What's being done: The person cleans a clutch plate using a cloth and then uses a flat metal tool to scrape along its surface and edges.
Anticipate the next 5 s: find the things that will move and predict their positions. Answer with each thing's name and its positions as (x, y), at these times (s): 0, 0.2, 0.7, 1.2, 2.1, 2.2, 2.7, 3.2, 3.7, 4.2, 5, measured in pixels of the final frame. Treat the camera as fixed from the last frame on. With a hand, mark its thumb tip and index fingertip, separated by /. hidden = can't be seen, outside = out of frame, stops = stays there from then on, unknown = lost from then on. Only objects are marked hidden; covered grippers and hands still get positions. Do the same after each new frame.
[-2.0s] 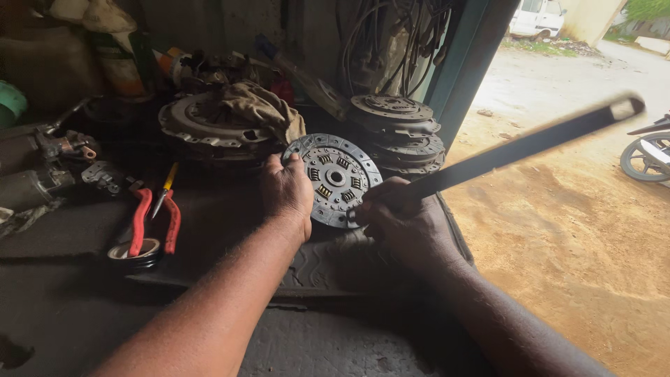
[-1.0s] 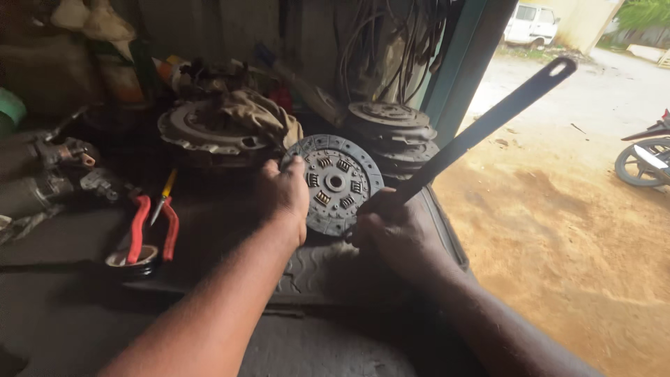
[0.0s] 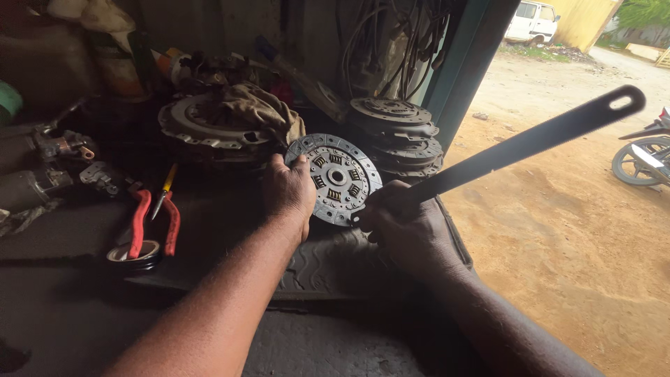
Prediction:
long flat black metal blade: (498, 156) (497, 158) (489, 148) (484, 142) (499, 173) (502, 170) (484, 150) (490, 148) (519, 158) (505, 164) (489, 156)
left hand: (301, 157)/(296, 161) (302, 158)/(289, 160) (302, 157)/(292, 162) (303, 156)/(290, 160) (307, 156)/(293, 160) (307, 156)/(289, 158) (306, 155)/(286, 158) (306, 158)/(285, 160) (316, 178)/(307, 163) (305, 162)/(288, 163) (305, 161)/(287, 162)
right hand: (367, 211)/(367, 208) (370, 204)/(369, 206) (367, 207)/(375, 206) (364, 216)/(371, 208) (367, 202)/(367, 199) (370, 203)/(369, 203) (361, 214)/(365, 213) (365, 207)/(372, 209) (385, 190)/(385, 194) (384, 193)/(379, 196) (369, 206)/(364, 205)

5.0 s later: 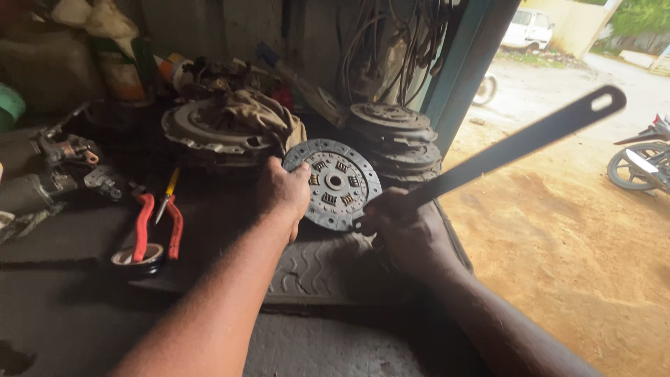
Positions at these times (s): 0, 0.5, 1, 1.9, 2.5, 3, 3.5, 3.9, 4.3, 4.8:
long flat black metal blade: (490, 159) (494, 174) (494, 186) (503, 182) (505, 152) (498, 162) (485, 147) (476, 147) (505, 150) (478, 160)
left hand: (306, 164)/(288, 164) (306, 165)/(288, 164) (308, 164)/(286, 162) (305, 157)/(303, 168) (305, 157)/(304, 168) (308, 159)/(303, 169) (308, 157)/(304, 169) (309, 160)/(304, 170) (310, 169)/(305, 167) (312, 170)/(309, 167)
right hand: (370, 208)/(366, 208) (368, 207)/(366, 204) (366, 211)/(368, 210) (371, 198)/(369, 198) (382, 198)/(373, 195) (368, 205)/(367, 207) (369, 208)/(366, 207) (367, 206)/(365, 209) (386, 191)/(382, 194) (381, 209)/(369, 205)

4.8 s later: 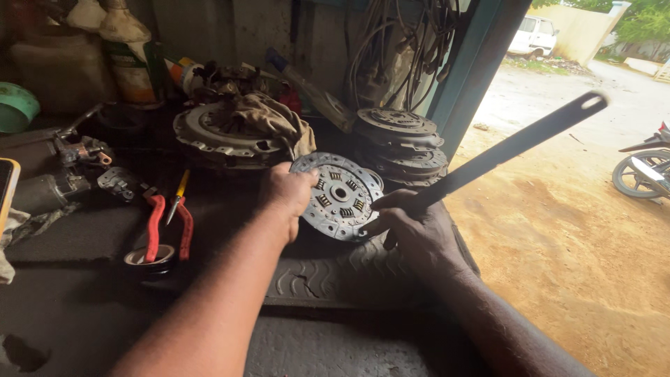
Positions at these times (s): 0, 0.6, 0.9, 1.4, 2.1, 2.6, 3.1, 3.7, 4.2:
grey clutch plate with springs: (338, 195) (335, 185) (334, 185) (335, 185) (336, 186) (335, 185) (340, 178) stops
long flat black metal blade: (484, 163) (486, 159) (514, 169) (500, 175) (500, 177) (497, 176) (527, 191) (502, 178) (492, 169)
left hand: (318, 173)/(315, 169) (310, 166)/(304, 165) (308, 165)/(299, 162) (312, 166)/(291, 160) (312, 165)/(294, 159) (312, 167)/(292, 162) (317, 169)/(293, 158) (320, 182)/(303, 168) (321, 182)/(299, 165)
right hand: (387, 212)/(375, 208) (376, 215)/(369, 213) (386, 191)/(379, 192) (370, 209)/(370, 207) (372, 210)/(370, 210) (372, 212)/(370, 212) (387, 195)/(382, 195) (376, 202)/(372, 202) (380, 205)/(377, 206)

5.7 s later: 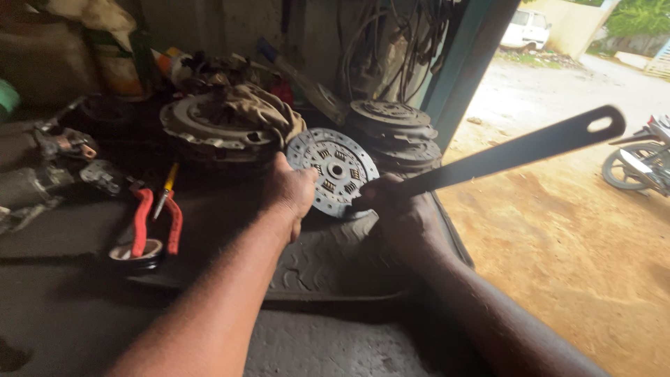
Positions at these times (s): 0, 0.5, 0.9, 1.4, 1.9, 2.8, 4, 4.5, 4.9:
long flat black metal blade: (488, 162) (463, 135) (500, 146) (488, 140) (487, 141) (486, 162) (474, 141) (506, 148) (503, 170)
left hand: (312, 171)/(289, 156) (313, 170)/(291, 155) (315, 158)/(296, 158) (310, 159)/(295, 152) (311, 160)/(291, 154) (302, 150)/(284, 143) (304, 146)/(275, 137) (309, 158)/(306, 156) (304, 156)/(290, 137)
right hand: (371, 190)/(366, 191) (368, 176)/(360, 178) (390, 176)/(380, 187) (371, 189)/(367, 197) (370, 186)/(367, 192) (360, 179)/(354, 182) (360, 194)/(355, 200) (383, 175)/(377, 180) (368, 181)/(363, 179)

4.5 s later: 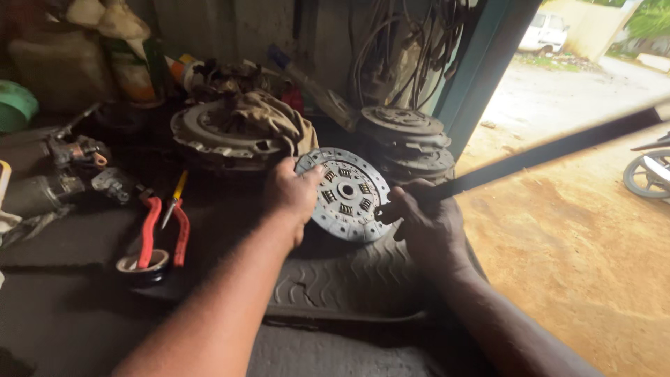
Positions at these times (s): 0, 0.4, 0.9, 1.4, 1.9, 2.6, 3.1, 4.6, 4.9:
grey clutch plate with springs: (345, 193) (339, 178) stops
long flat black metal blade: (526, 161) (522, 184) (496, 155) (497, 153) (496, 152) (497, 145) (466, 150) (506, 176) (490, 163)
left hand: (320, 169)/(317, 167) (316, 167)/(302, 148) (316, 167)/(299, 152) (316, 168)/(301, 157) (316, 169)/(300, 158) (317, 167)/(302, 159) (318, 170)/(304, 162) (320, 170)/(291, 160) (319, 170)/(296, 164)
right hand: (396, 188)/(390, 193) (380, 193)/(376, 191) (378, 199)/(375, 204) (377, 199)/(373, 202) (376, 195)/(371, 200) (373, 201)/(372, 200) (377, 196)/(376, 195) (398, 189)/(391, 189) (388, 196)/(380, 197)

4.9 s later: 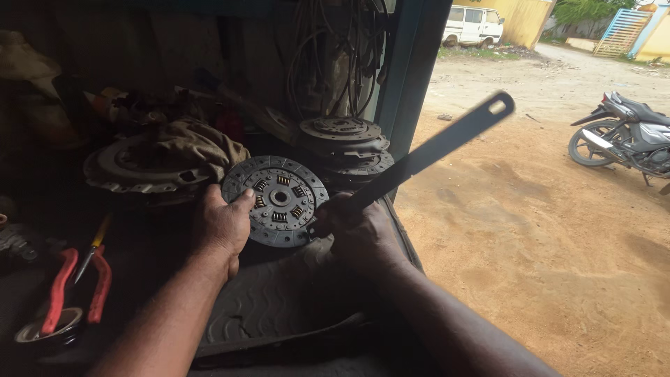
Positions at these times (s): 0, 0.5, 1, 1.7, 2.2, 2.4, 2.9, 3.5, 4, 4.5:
grey clutch plate with springs: (277, 200) (275, 197) (279, 201) (278, 201) (279, 199) (277, 204) (282, 217) (281, 214) (287, 222) (283, 225)
long flat black metal blade: (415, 164) (402, 177) (421, 131) (350, 126) (405, 173) (434, 197) (461, 195) (424, 217) (407, 227) (319, 295)
left hand: (250, 193)/(229, 190) (247, 191)/(217, 185) (249, 191)/(220, 185) (237, 185)/(230, 185) (238, 188)/(229, 186) (243, 185)/(233, 186) (250, 197)/(246, 193) (262, 199)/(234, 187) (259, 201)/(246, 192) (255, 201)/(247, 193)
right hand: (322, 211)/(316, 213) (317, 217)/(314, 218) (347, 195)/(336, 187) (342, 196)/(344, 201) (341, 197)/(337, 210) (339, 187)/(322, 196) (346, 220)/(336, 203) (328, 205)/(327, 199) (336, 208)/(334, 196) (350, 215)/(329, 179)

